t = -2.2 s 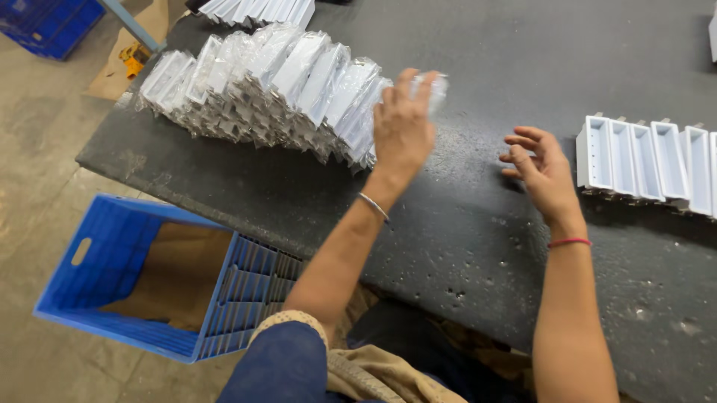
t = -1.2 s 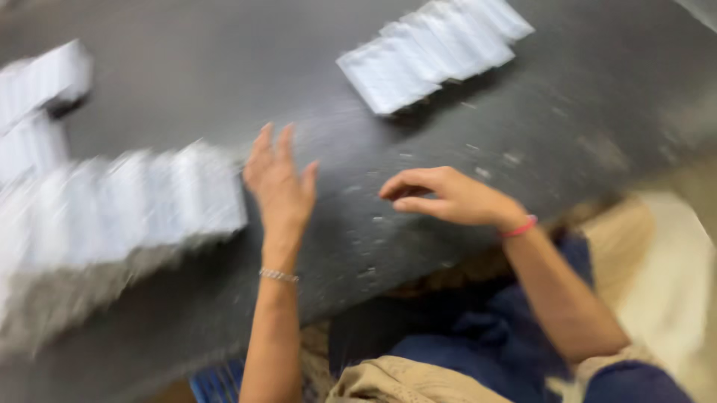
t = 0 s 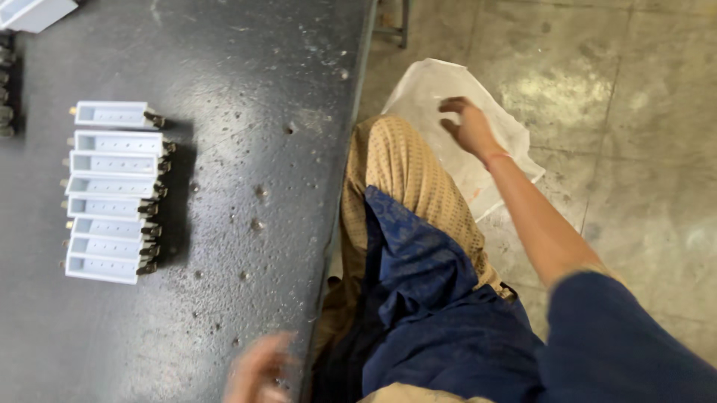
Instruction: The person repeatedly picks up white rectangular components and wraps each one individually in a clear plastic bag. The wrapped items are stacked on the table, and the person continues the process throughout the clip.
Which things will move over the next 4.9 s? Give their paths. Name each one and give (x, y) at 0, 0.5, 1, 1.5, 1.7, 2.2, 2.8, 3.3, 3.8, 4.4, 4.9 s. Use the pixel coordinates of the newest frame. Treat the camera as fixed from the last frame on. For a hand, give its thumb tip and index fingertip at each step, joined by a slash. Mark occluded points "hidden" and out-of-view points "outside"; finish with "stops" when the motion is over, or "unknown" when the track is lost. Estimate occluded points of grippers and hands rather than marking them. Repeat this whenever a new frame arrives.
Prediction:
clear plastic bag: hidden (439, 48) (271, 104) hidden hidden hidden hidden (361, 68) (115, 337) (140, 353) (127, 387)
left hand: (295, 396)/(285, 338) (302, 355)/(304, 351) (281, 393)/(271, 369) (248, 363)/(244, 349) (266, 346)/(262, 335) (268, 332)/(264, 323) (261, 326)/(258, 317) (195, 326)/(175, 309) (62, 375)/(83, 358) (79, 378)/(88, 372) outside
right hand: (441, 121)/(437, 109) (490, 31)/(483, 17) (312, 72)/(293, 59) (434, 164)/(425, 169) (412, 204)/(406, 207) (428, 128)/(424, 116) (463, 118)/(457, 114) (422, 50)/(417, 44) (162, 294)/(146, 292) (169, 329)/(133, 298) (142, 338)/(111, 318)

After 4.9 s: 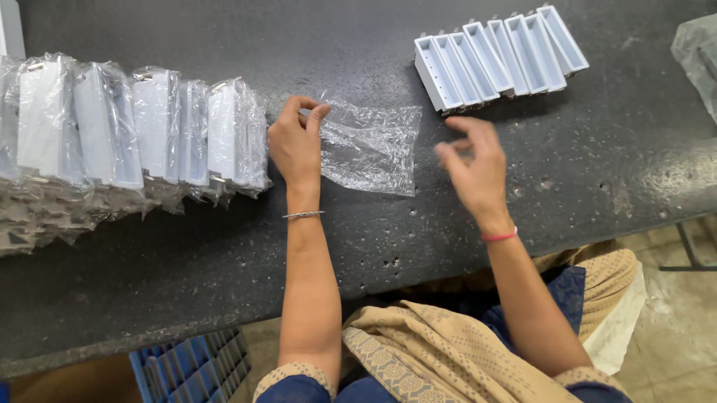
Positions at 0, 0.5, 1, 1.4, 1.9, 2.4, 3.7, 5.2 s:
white rectangular component: (435, 74) (437, 115) (476, 186) (440, 190) (401, 142) (394, 143) (402, 225) (437, 211)
clear plastic bag: (367, 147) (344, 144) (347, 153) (367, 151) (387, 145) (390, 143) (410, 229) (444, 210)
left hand: (330, 104)/(315, 107) (427, 160)/(395, 103) (393, 146)/(398, 115) (437, 156)/(438, 134) (456, 163)/(457, 137) (453, 158)/(460, 131) (446, 204)/(435, 193) (448, 192)/(440, 178)
right hand: (438, 150)/(450, 119) (438, 151)/(454, 149) (501, 210)/(498, 210) (457, 200)/(453, 199) (432, 180)/(429, 166) (404, 202)/(415, 178) (475, 185)/(476, 171) (462, 203)/(447, 184)

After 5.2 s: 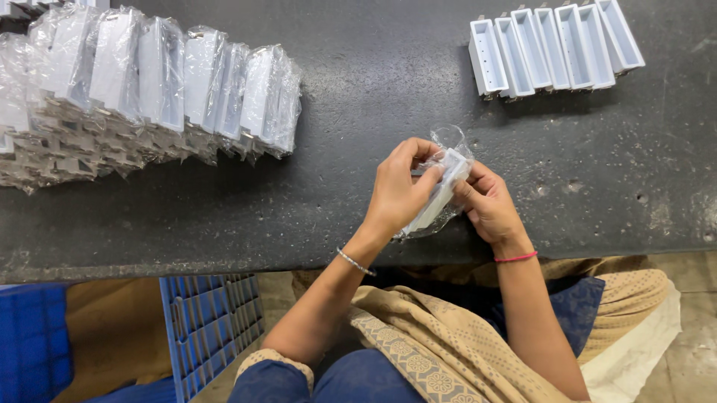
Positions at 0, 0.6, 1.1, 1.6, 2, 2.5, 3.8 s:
white rectangular component: (437, 193) (434, 208) (416, 165) (416, 164) (421, 172) (423, 173) (437, 171)
clear plastic bag: (437, 187) (435, 200) (419, 158) (420, 161) (426, 167) (426, 171) (437, 171)
left hand: (439, 166)/(434, 151) (448, 181)/(425, 145) (423, 159)/(411, 127) (423, 157)/(411, 139) (426, 169)/(421, 146) (419, 176)/(434, 156) (436, 178)/(439, 150)
right hand: (458, 183)/(448, 163) (452, 190)/(441, 172) (454, 150)/(458, 129) (476, 153)/(471, 144) (447, 168)/(443, 151) (444, 162)/(438, 150) (454, 162)/(451, 150)

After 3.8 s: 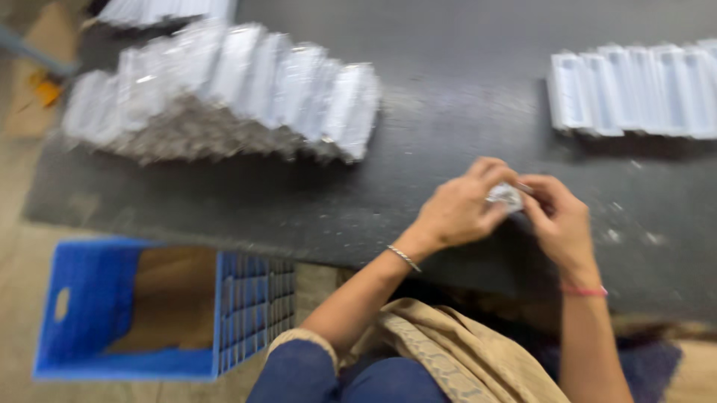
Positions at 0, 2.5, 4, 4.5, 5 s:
white rectangular component: (503, 200) hidden (331, 90) stops
clear plastic bag: (503, 200) hidden (331, 90) stops
clear plastic bag: hidden outside (509, 204) (526, 189) (551, 210)
right hand: (522, 195)/(520, 182) outside (541, 221)/(541, 215) (528, 236)/(529, 216) (526, 204)/(552, 193)

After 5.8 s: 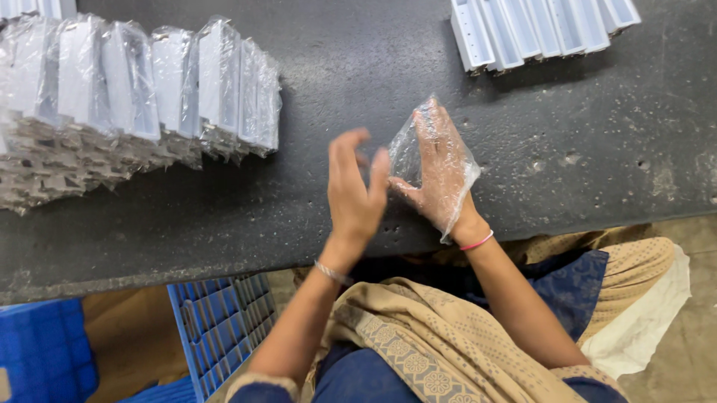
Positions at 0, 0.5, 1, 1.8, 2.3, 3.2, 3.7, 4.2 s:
white rectangular component: (472, 34) (472, 34) (472, 34) (472, 34) (472, 34) (459, 170) (448, 150) (436, 133)
clear plastic bag: (435, 166) (415, 150) (400, 137) (398, 134) (374, 115) (378, 118) (401, 140) (406, 126)
left hand: (389, 160)/(377, 143) (374, 113)/(367, 117) (374, 96)/(363, 101) (368, 92)/(356, 97) (347, 76)/(326, 64) (413, 145)/(420, 121) (426, 178)/(438, 147) (411, 181)/(407, 160)
right hand: (387, 182)/(421, 114) (405, 208)/(429, 142) (417, 202)/(431, 152) (417, 178)/(410, 178) (468, 110)/(469, 103) (501, 179)/(496, 184) (482, 169)/(476, 172) (462, 164)/(456, 165)

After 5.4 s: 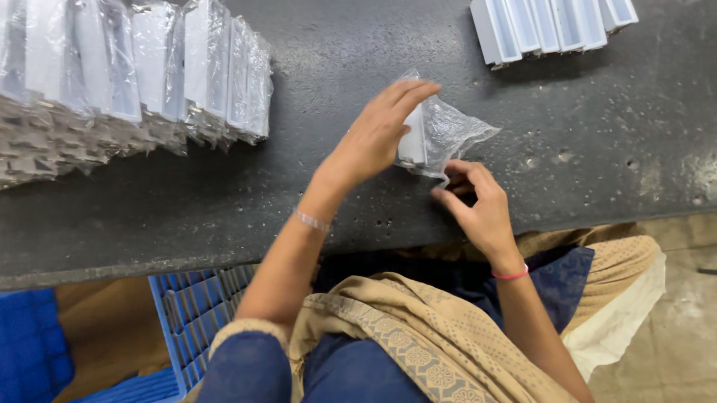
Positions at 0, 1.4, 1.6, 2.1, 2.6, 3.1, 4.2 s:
white rectangular component: (412, 132) (428, 196) (424, 219) (449, 210) (446, 206) (455, 197) (369, 65)
clear plastic bag: (437, 132) (419, 177) (413, 203) (437, 191) (446, 193) (455, 188) (379, 60)
left hand: (411, 133)/(436, 96) (366, 117)/(367, 117) (413, 163)/(419, 133) (368, 146)/(364, 109) (441, 178)/(433, 170) (449, 195)/(455, 170) (384, 45)/(379, 15)
right hand: (441, 192)/(447, 169) (448, 191)/(444, 170) (440, 209)/(433, 190) (468, 200)/(463, 182) (465, 201)/(460, 179) (461, 197)/(457, 175) (407, 5)/outside

